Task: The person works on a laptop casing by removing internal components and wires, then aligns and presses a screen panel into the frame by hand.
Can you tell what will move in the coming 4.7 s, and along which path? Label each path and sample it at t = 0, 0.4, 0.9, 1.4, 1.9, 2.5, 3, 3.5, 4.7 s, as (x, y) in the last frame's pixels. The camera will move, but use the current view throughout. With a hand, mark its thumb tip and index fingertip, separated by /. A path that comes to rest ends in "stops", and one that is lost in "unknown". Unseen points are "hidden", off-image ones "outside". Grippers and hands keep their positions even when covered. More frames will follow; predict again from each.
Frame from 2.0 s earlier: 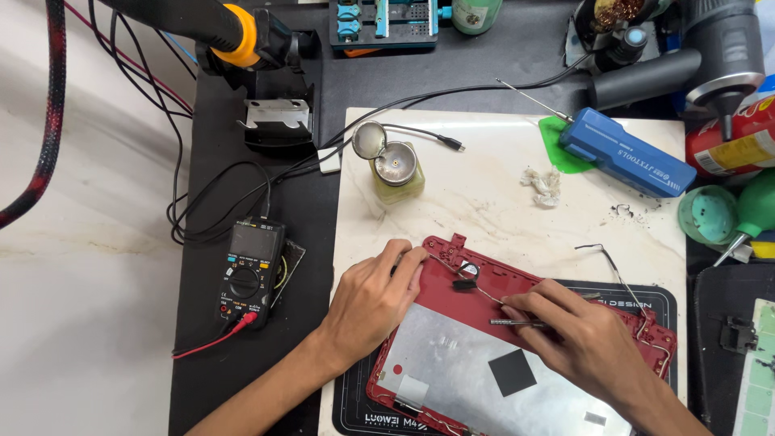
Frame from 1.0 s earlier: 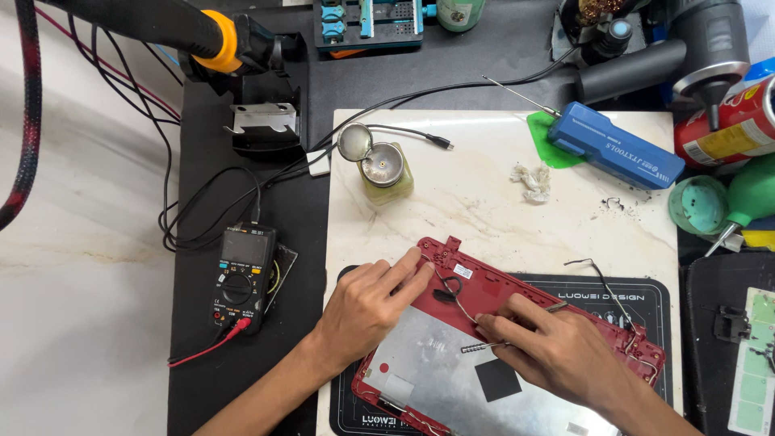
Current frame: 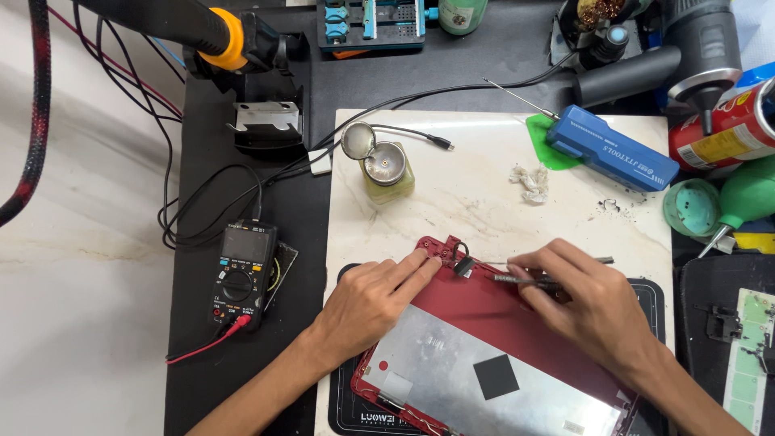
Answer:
slim metal screwdriver: (541, 281) (520, 332) (503, 335) (539, 282) (536, 233) (522, 239) (495, 254) (504, 261) (502, 243)
left hand: (403, 288)/(430, 257) (401, 289)/(432, 257) (408, 293)/(432, 265) (405, 296)/(437, 267) (406, 296)/(439, 265) (406, 294)/(441, 265) (406, 298)/(444, 267) (413, 296)/(443, 261) (407, 290)/(443, 252)
right hand: (519, 285)/(515, 264) (498, 336)/(499, 313) (488, 342)/(484, 321) (515, 283)/(510, 262) (514, 238)/(510, 205) (499, 251)/(492, 234) (477, 262)/(460, 234) (491, 268)/(472, 238) (488, 252)/(473, 232)

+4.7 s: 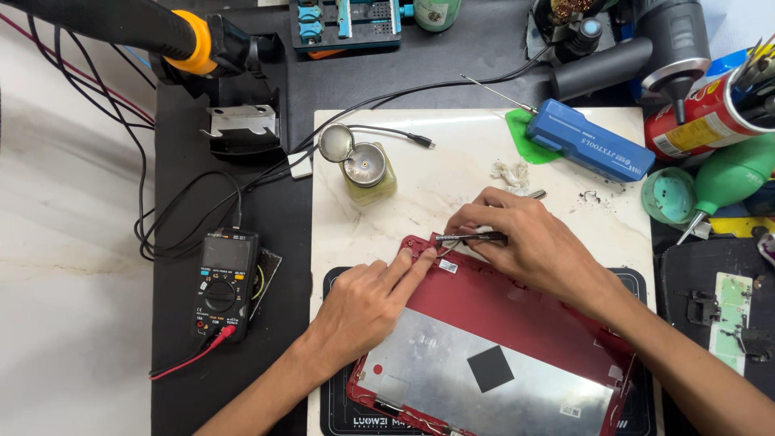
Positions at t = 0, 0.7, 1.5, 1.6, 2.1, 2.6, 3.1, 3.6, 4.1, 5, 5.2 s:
slim metal screwdriver: (484, 236) (478, 246) (487, 240) (497, 265) (494, 267) (479, 233) (485, 236) (492, 242) (497, 285) (485, 289) (484, 292)
right hand: (470, 245)/(456, 226) (469, 260)/(452, 231) (477, 238)/(470, 223) (497, 268)/(476, 245) (474, 280)/(468, 236) (473, 238)/(458, 220) (458, 241)/(466, 230) (467, 253)/(463, 240) (497, 289)/(467, 257) (483, 294)/(455, 253) (477, 299)/(457, 256)

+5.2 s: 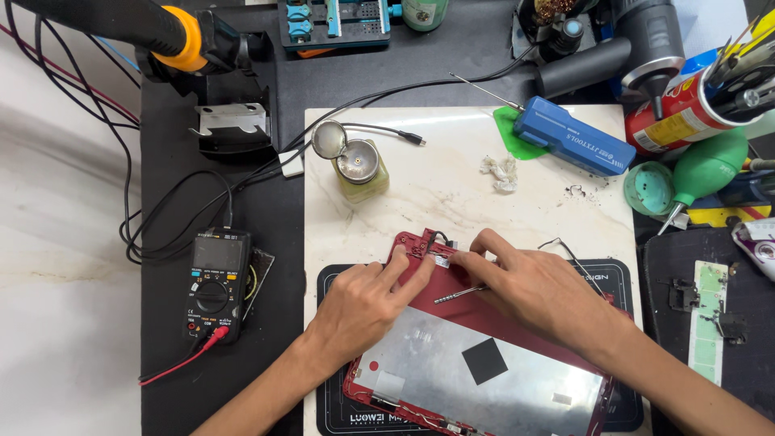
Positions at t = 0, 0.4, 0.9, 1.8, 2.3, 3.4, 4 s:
slim metal screwdriver: (478, 288) (476, 295) (486, 307) (507, 296) (500, 310) (520, 322) (546, 317)
left hand: (395, 289)/(425, 255) (394, 286)/(423, 253) (401, 288)/(441, 256) (404, 286)/(451, 256) (406, 286)/(450, 255) (456, 306)/(483, 267) (470, 304)/(498, 266)
right hand: (472, 295)/(450, 254) (470, 302)/(452, 258) (479, 321)/(462, 267) (499, 301)/(482, 262) (492, 322)/(485, 271) (534, 322)/(504, 277) (551, 319)/(534, 276)

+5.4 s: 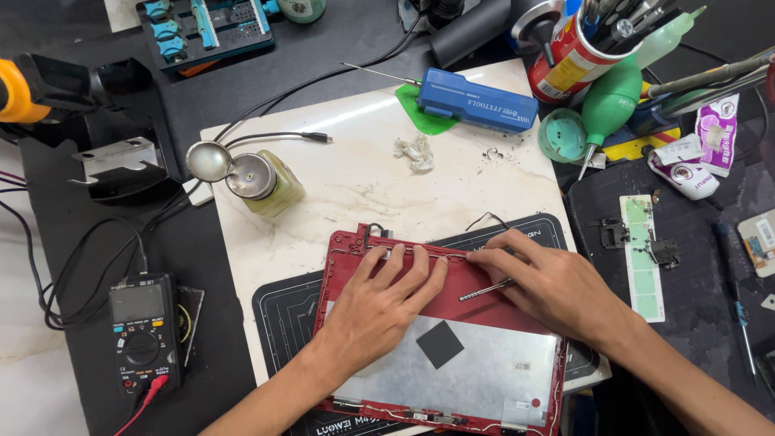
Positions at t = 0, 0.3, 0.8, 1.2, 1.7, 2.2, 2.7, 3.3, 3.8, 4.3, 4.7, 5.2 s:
slim metal screwdriver: (501, 285) (498, 291) (540, 300) (529, 301) (568, 306) (640, 275) (584, 262) (569, 313) (545, 323) stops
left hand: (407, 297)/(438, 257) (409, 295)/(446, 251) (413, 289)/(448, 252) (441, 291)/(455, 262) (476, 315)/(463, 245) (476, 306)/(456, 244) (475, 297)/(461, 257) (473, 263)/(462, 237) (510, 246)/(520, 230) (520, 252)/(519, 242) (520, 251)/(515, 241) (508, 249)/(504, 242)
right hand: (500, 289)/(475, 257) (496, 293)/(471, 258) (517, 302)/(504, 265) (511, 306)/(496, 267) (541, 309)/(541, 267) (605, 270)/(602, 240) (547, 267)/(542, 250) (559, 303)/(543, 274) (548, 322)/(525, 273) (544, 321)/(525, 271) (541, 319)/(527, 268) (533, 317)/(525, 267)

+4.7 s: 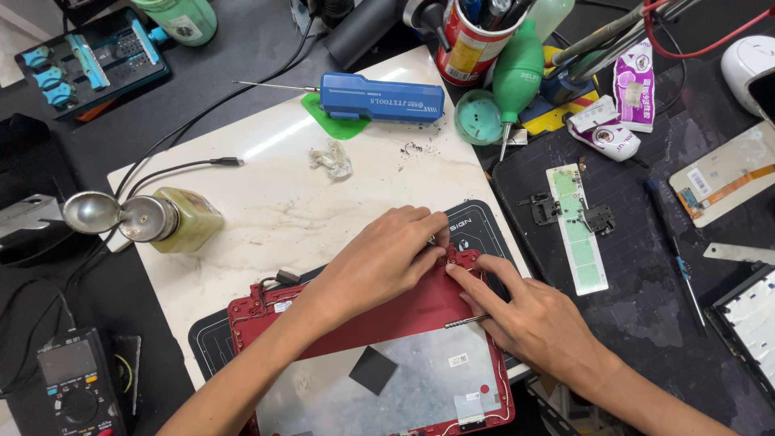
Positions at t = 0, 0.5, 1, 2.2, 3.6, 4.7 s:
red laptop lid casing: (371, 357) (371, 357) (371, 357) (367, 383) (357, 286) (366, 288)
slim metal screwdriver: (478, 317) (478, 315) (470, 321) (451, 356) (492, 316) (459, 230)
left hand: (440, 253)/(435, 244) (429, 253)/(425, 246) (364, 299)/(350, 259) (384, 356)/(351, 284) (285, 266)/(277, 232) (309, 248)/(266, 211)
right hand: (480, 315)/(455, 267) (471, 314)/(453, 266) (469, 313)/(450, 264) (451, 323)/(434, 277) (478, 276)/(471, 234) (460, 239)/(464, 200)

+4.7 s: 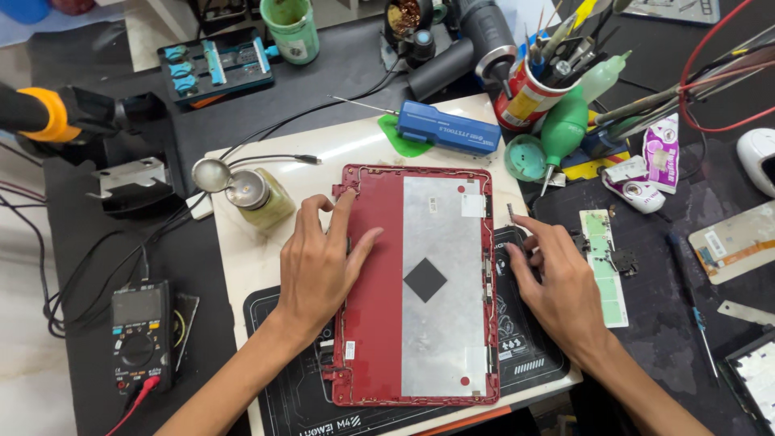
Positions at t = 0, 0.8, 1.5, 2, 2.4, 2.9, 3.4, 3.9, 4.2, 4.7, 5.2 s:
slim metal screwdriver: (521, 230) (514, 248) (520, 243) (514, 249) (504, 261) (502, 267) (539, 293) (542, 244) (542, 244) (542, 244) hidden
left hand: (377, 234)/(349, 194) (509, 182)/(514, 170) (536, 187)/(552, 159) (494, 182)/(505, 166) (495, 193)/(505, 176) (490, 196)/(496, 185) (565, 233)/(580, 221) outside outside outside outside
right hand: (509, 252)/(518, 217) (512, 239)/(513, 216) (513, 241)/(521, 220) (512, 241)/(526, 232) (505, 230)/(520, 235) (507, 225)/(521, 245) (561, 269)/(570, 280) outside outside outside outside

